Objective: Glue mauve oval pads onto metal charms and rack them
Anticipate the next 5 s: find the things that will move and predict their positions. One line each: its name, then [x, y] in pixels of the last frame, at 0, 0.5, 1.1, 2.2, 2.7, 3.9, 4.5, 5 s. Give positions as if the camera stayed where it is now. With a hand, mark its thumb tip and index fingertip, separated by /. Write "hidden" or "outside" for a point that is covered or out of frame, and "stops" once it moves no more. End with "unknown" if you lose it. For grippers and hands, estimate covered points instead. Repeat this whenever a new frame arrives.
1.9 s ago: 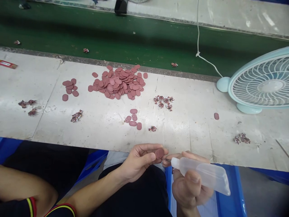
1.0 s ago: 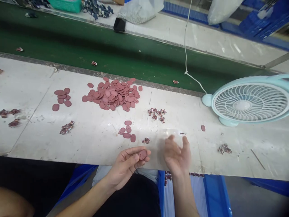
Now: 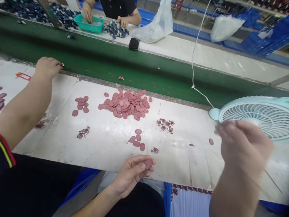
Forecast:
mauve oval pad: [148, 163] [159, 175] [162, 177] [162, 178] [205, 193] hidden hidden hidden
mauve oval pad: [132, 139] [132, 139] [132, 139] [132, 139] [132, 139] [126, 134] [124, 143] [124, 142]
mauve and silver metal charm: [181, 122] [166, 174] [169, 178] [169, 178] [215, 200] [187, 198] [183, 197] [182, 196]
left hand: [147, 164]/[151, 158] [158, 176]/[160, 167] [161, 179]/[159, 181] [160, 179]/[161, 182] [134, 142]/[133, 135] [131, 138]/[127, 133] [131, 145]/[128, 142] [130, 144]/[128, 141]

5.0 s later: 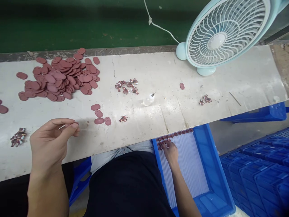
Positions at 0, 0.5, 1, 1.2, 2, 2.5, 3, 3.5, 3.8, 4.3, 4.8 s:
clear plastic glue bottle: [149, 100] [149, 100] [149, 100] [149, 100] [149, 100] [155, 121] [158, 139] [159, 142] [158, 126] [156, 110] [160, 107]
mauve oval pad: [72, 125] [72, 126] [73, 126] [74, 126] [105, 140] [99, 143] [99, 149] [96, 150] [97, 150] [97, 146] [88, 141]
left hand: [79, 125]/[73, 122] [79, 126]/[73, 123] [79, 126]/[73, 123] [80, 126]/[74, 123] [103, 143]/[108, 131] [105, 145]/[110, 133] [107, 151]/[116, 136] [104, 152]/[114, 137] [104, 151]/[114, 138] [105, 148]/[111, 135] [93, 141]/[99, 131]
right hand: [164, 144]/[166, 143] [161, 145]/[164, 144] [159, 146]/[161, 145] [159, 145]/[161, 145] [174, 115]/[155, 119] [143, 123]/[135, 119] [126, 143]/[131, 133] [125, 148]/[131, 136] unknown

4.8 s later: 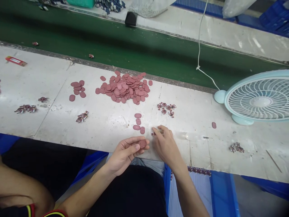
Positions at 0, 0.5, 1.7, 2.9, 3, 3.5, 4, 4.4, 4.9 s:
mauve oval pad: [142, 144] [151, 152] [157, 155] [190, 186] [183, 183] hidden hidden hidden hidden
mauve oval pad: [136, 127] [136, 127] [136, 127] [132, 128] [129, 129] stops
mauve and silver metal charm: [155, 133] [161, 154] [159, 154] [190, 186] [182, 183] [176, 179] [177, 179] [177, 180] [175, 179]
left hand: [141, 145]/[144, 138] [150, 156]/[153, 146] [156, 159]/[155, 161] [133, 133]/[135, 125] [133, 133]/[134, 124] [133, 134]/[136, 129] stops
right hand: [157, 138]/[152, 129] [160, 160]/[161, 156] [160, 159]/[160, 154] [191, 186]/[191, 187] [186, 184]/[184, 184] [178, 179]/[177, 178] [177, 178]/[177, 177] [176, 180]/[177, 179] [170, 179]/[172, 179]

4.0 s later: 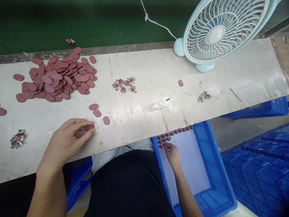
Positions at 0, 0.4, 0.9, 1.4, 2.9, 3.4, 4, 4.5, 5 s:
clear plastic glue bottle: [160, 104] [160, 104] [160, 104] [160, 104] [152, 137] [152, 132] [153, 126] [135, 103] [135, 103]
mauve oval pad: [89, 127] [90, 127] [89, 127] [84, 126] [103, 143] [105, 143] [104, 142] [95, 127] [82, 129]
mauve and silver metal charm: [70, 42] [70, 42] [70, 42] [70, 42] [70, 42] [70, 42] [70, 42] [70, 42] [141, 21]
left hand: [93, 129]/[95, 124] [93, 129]/[94, 124] [93, 129]/[94, 124] [88, 128]/[87, 124] [108, 146]/[109, 135] [109, 146]/[110, 135] [109, 146]/[108, 135] [95, 130]/[99, 122] [80, 130]/[86, 124]
right hand: [165, 145]/[166, 144] [165, 147]/[166, 145] [160, 148]/[162, 147] [171, 145]/[171, 147] [128, 145]/[129, 129] unknown

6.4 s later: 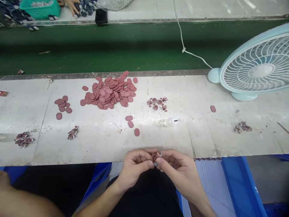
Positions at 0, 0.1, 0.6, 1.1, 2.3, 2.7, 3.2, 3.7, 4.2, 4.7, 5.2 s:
clear plastic glue bottle: [168, 122] [168, 122] [168, 122] [168, 122] [168, 122] [168, 122] [168, 122] [168, 122] [170, 124] [188, 167] [187, 171]
mauve oval pad: [155, 157] [155, 157] [155, 158] [155, 158] [218, 177] hidden hidden hidden hidden hidden hidden
mauve oval pad: [137, 132] [137, 132] [137, 132] [137, 132] [136, 134] [140, 142] [136, 145] [142, 151] [142, 155] [152, 158] [152, 157]
mauve and silver metal charm: [157, 156] [157, 156] [157, 157] [157, 157] [219, 176] [194, 172] [192, 173] [193, 173] hidden hidden hidden
left hand: [155, 163]/[153, 162] [154, 162]/[152, 163] [154, 163]/[153, 165] [153, 163]/[153, 164] [139, 138]/[140, 134] [143, 144]/[138, 142] [142, 143]/[140, 139] [138, 149]/[142, 145] [138, 157]/[141, 150] [148, 161]/[152, 151] [148, 161]/[151, 151]
right hand: [155, 168]/[158, 156] [156, 163]/[157, 155] [157, 162]/[157, 158] [157, 162]/[157, 159] [222, 175]/[222, 175] [194, 174]/[194, 172] [190, 171]/[191, 169] [207, 165]/[201, 162] [178, 121]/[169, 121] [169, 168]/[173, 154] [166, 171]/[172, 155]

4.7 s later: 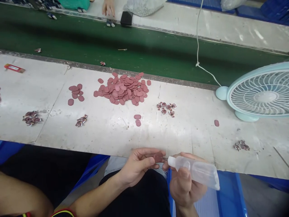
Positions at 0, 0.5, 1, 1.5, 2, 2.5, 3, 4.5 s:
clear plastic glue bottle: [195, 171] [194, 173] [198, 177] [205, 163] [200, 136] stops
mauve oval pad: [158, 157] [157, 157] [157, 157] [156, 155] [144, 145] [130, 141] [133, 140] [172, 168]
mauve and silver metal charm: [103, 63] [103, 63] [103, 63] [103, 63] [103, 63] [127, 60] [144, 85] [171, 166]
left hand: [156, 159]/[160, 151] [156, 159]/[160, 151] [156, 159]/[159, 151] [155, 158]/[158, 150] [143, 146]/[147, 141] [130, 139]/[135, 135] [132, 141]/[135, 136] [164, 169]/[162, 173]
right hand: [179, 168]/[184, 156] [176, 170]/[182, 156] [184, 169]/[187, 158] [200, 164]/[194, 151] [224, 143]/[215, 138] [129, 60]/[132, 60] [151, 90]/[149, 88] [167, 173]/[171, 166]

